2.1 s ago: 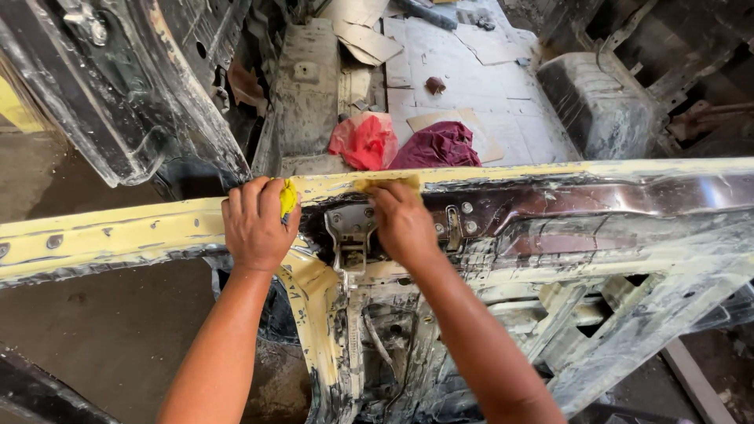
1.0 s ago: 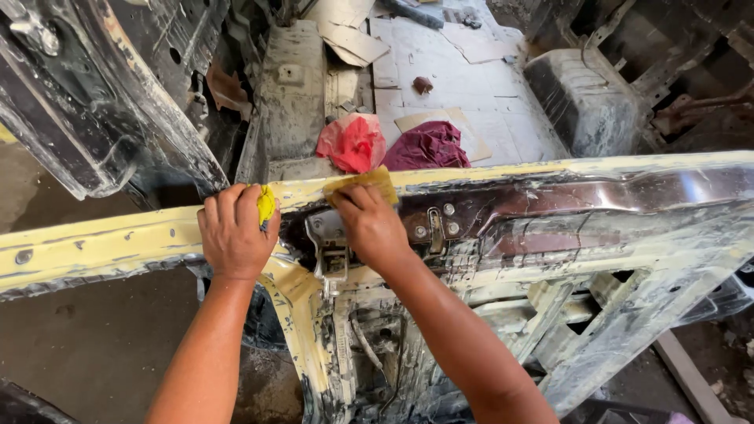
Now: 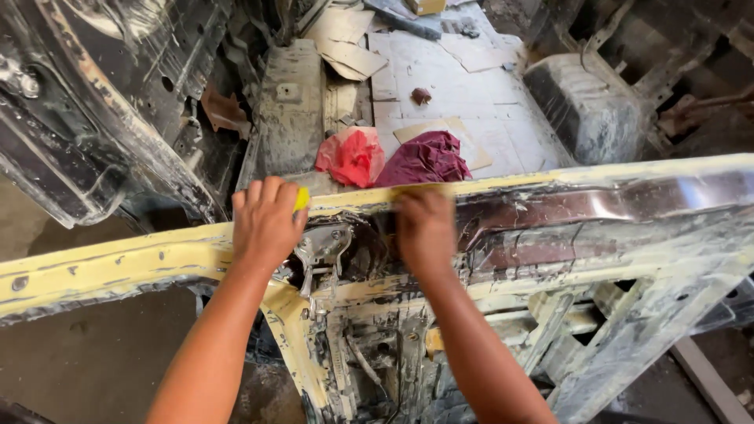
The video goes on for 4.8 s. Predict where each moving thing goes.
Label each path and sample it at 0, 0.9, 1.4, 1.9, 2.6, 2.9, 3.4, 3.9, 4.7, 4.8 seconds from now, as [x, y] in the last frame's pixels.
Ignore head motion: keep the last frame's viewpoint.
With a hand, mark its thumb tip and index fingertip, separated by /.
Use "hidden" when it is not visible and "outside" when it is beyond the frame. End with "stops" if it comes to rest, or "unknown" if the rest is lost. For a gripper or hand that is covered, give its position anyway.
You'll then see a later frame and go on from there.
yellow-brown sandpaper: [421, 192] [479, 188] [465, 186] [414, 188] [448, 190] [339, 197] [331, 196] [417, 189] [290, 208] [323, 203]
bright yellow sponge cloth: [302, 199] [293, 206] [298, 208] [298, 208] [300, 210] [299, 210] [296, 208] [389, 190] [214, 231] [210, 232]
left hand: [305, 210]/[296, 190] [298, 220]/[288, 191] [301, 221]/[292, 191] [301, 222]/[291, 191] [303, 224]/[292, 192] [302, 225]/[291, 192] [299, 224]/[285, 190] [385, 203]/[377, 185] [222, 229]/[200, 215] [224, 235]/[201, 218]
right hand: [401, 206]/[398, 201] [461, 206]/[465, 201] [448, 204]/[447, 192] [397, 210]/[394, 201] [424, 202]/[422, 194] [325, 227]/[316, 213] [321, 219]/[309, 208] [396, 201]/[397, 192] [287, 234]/[276, 226] [314, 231]/[302, 223]

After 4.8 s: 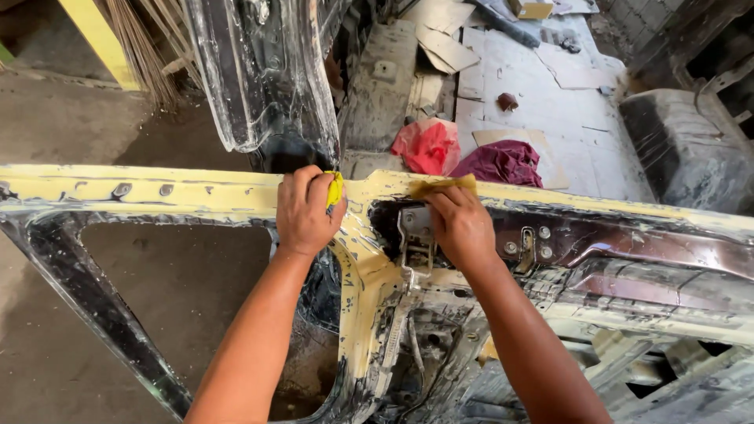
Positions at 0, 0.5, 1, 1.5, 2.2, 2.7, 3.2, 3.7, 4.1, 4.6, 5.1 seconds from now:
yellow-brown sandpaper: [444, 186] [347, 225] [343, 223] [334, 217] [353, 231] [312, 211] [305, 207] [328, 221] [361, 236] stops
bright yellow sponge cloth: [335, 190] [294, 188] [292, 189] [285, 185] [267, 192] [252, 188] [248, 185] [247, 190] [252, 191] [250, 190] [277, 199]
left hand: [344, 195]/[331, 176] [304, 184]/[291, 176] [305, 186]/[289, 176] [298, 182]/[282, 173] [277, 199]/[266, 179] [264, 191]/[250, 175] [261, 185]/[244, 170] [258, 191]/[242, 174] [264, 193]/[246, 174] [264, 196]/[242, 171] [285, 210]/[272, 189]
right hand: [429, 210]/[420, 200] [327, 246]/[326, 225] [307, 260]/[322, 214] [299, 262]/[316, 209] [328, 258]/[342, 226] [281, 252]/[299, 207] [267, 251]/[291, 201] [287, 256]/[311, 213] [331, 271]/[350, 236] [334, 265]/[352, 235] [336, 267]/[358, 239]

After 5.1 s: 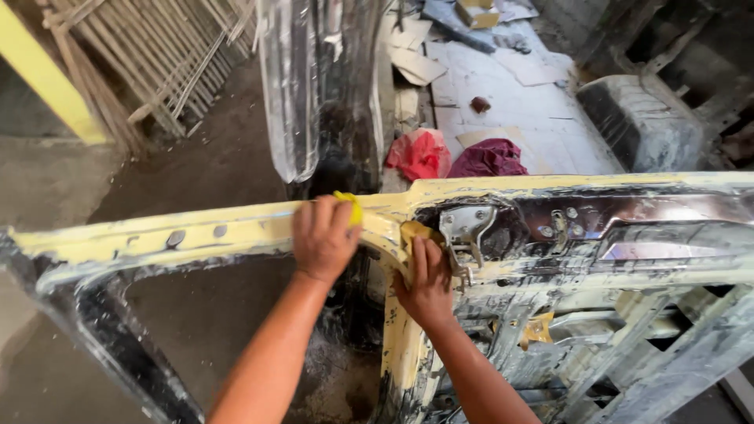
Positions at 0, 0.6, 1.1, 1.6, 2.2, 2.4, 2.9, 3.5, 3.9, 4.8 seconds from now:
yellow-brown sandpaper: [418, 236] [421, 233] [378, 198] [374, 193] [426, 202] [415, 200] [359, 196] [358, 199] [361, 217] [420, 232]
bright yellow sponge cloth: [350, 208] [325, 203] [317, 207] [317, 202] [318, 206] [318, 205] [316, 208] [313, 206] [315, 205] [339, 199]
left hand: [356, 218]/[346, 199] [331, 209]/[322, 200] [328, 202]/[311, 199] [327, 203]/[312, 196] [328, 203]/[312, 199] [327, 202]/[312, 198] [325, 204]/[309, 199] [324, 205]/[307, 198] [326, 205]/[308, 198] [344, 204]/[332, 194]
right hand: [398, 266]/[420, 235] [416, 255]/[420, 237] [349, 248]/[374, 201] [353, 253]/[370, 202] [386, 248]/[414, 203] [362, 246]/[405, 203] [322, 257]/[346, 199] [340, 267]/[354, 208] [334, 264]/[343, 217] [395, 263]/[416, 233]

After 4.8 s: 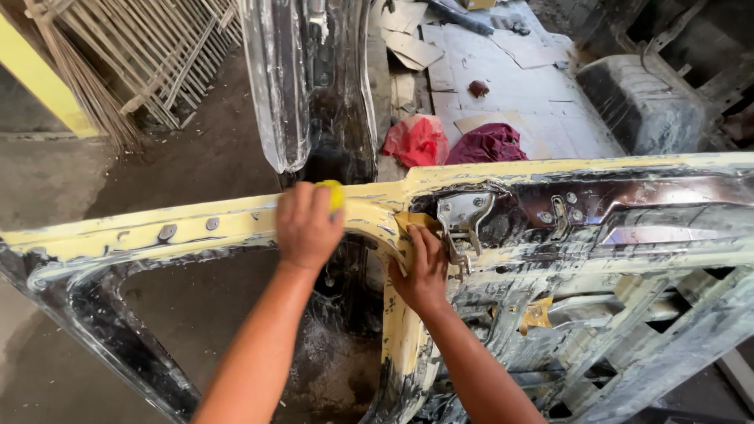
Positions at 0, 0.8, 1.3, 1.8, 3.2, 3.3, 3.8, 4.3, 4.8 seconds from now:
yellow-brown sandpaper: [417, 225] [360, 208] [402, 215] [406, 221] [348, 204] [337, 205] [331, 210] [317, 203] [310, 201]
bright yellow sponge cloth: [333, 196] [288, 198] [283, 195] [284, 201] [278, 201] [279, 202] [278, 202] stops
left hand: [339, 200]/[327, 191] [296, 197]/[282, 196] [294, 196]/[276, 194] [294, 197]/[278, 197] [287, 199]/[270, 196] stops
right hand: [393, 257]/[413, 226] [334, 245]/[348, 202] [366, 248]/[386, 211] [373, 255]/[395, 218] [367, 198]/[361, 189] [351, 194]/[344, 187] [337, 199]/[339, 193] [327, 199]/[334, 196] [321, 198]/[331, 199]

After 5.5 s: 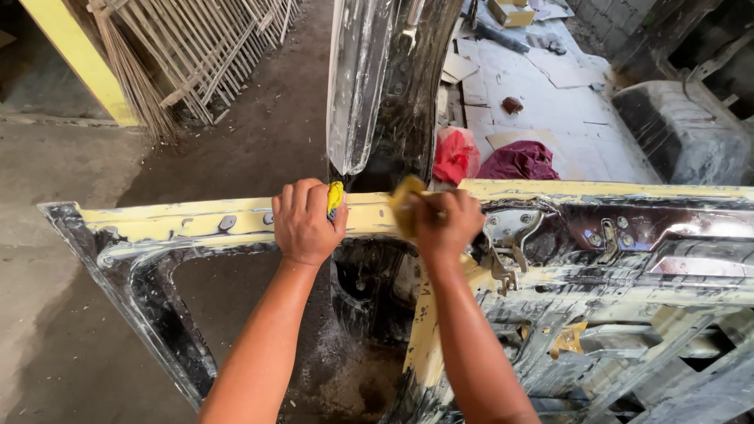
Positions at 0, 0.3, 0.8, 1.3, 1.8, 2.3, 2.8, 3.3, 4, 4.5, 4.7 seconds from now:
yellow-brown sandpaper: [409, 204] [365, 206] [485, 209] [429, 221] [419, 214] [425, 218] [355, 214] [309, 211] [402, 222] [300, 219] [369, 217]
bright yellow sponge cloth: [335, 198] [341, 201] [470, 225] [327, 200] [290, 203] [285, 203] [278, 205] [264, 205] [305, 212] [183, 208] [185, 205]
left hand: [344, 197]/[329, 193] [348, 201]/[334, 195] [449, 219]/[455, 213] [333, 206]/[322, 202] [299, 199]/[283, 201] [294, 201]/[279, 201] [289, 202]/[274, 202] [273, 204]/[254, 200] [299, 217]/[301, 205] [196, 203]/[177, 204] [197, 204]/[180, 204]
right hand: [415, 197]/[431, 203] [378, 200]/[391, 203] [491, 208]/[502, 203] [434, 219]/[445, 211] [394, 248]/[413, 224] [391, 251]/[409, 216] [349, 260]/[344, 217] [284, 269]/[288, 220] [368, 251]/[388, 221] [271, 258]/[288, 220] [324, 247]/[354, 216]

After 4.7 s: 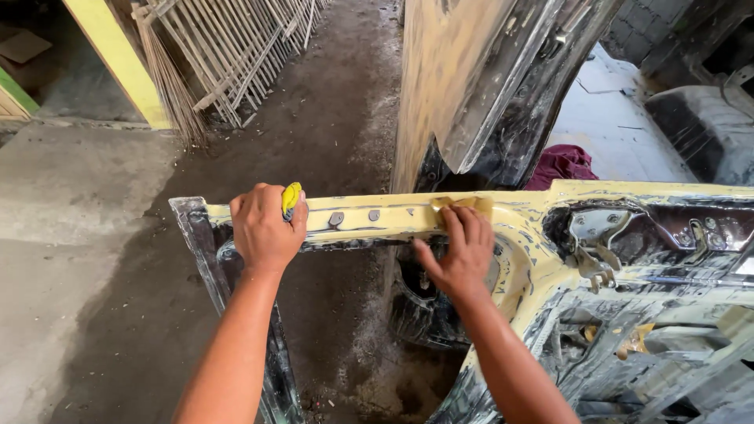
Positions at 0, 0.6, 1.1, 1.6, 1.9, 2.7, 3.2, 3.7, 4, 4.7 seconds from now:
yellow-brown sandpaper: [463, 208] [401, 196] [466, 189] [478, 212] [344, 220] [345, 215] [412, 214] [503, 208] [431, 209] [505, 215]
bright yellow sponge cloth: [291, 198] [289, 201] [289, 199] [289, 205] [288, 203] [287, 202] [286, 202] [283, 199] [282, 200] [471, 208]
left hand: [301, 197]/[287, 197] [300, 197]/[284, 198] [301, 198]/[285, 200] [301, 200]/[285, 201] [300, 201]/[284, 201] [298, 201]/[282, 199] [297, 199]/[280, 198] [295, 196]/[279, 197] [294, 197]/[277, 195] [467, 217]/[465, 204]
right hand: [417, 239]/[447, 208] [354, 248]/[387, 199] [412, 230]/[447, 189] [452, 242]/[466, 216] [335, 248]/[334, 237] [340, 252]/[328, 241] [402, 241]/[394, 234] [484, 233]/[491, 225] [425, 237]/[419, 228] [496, 245]/[513, 221]

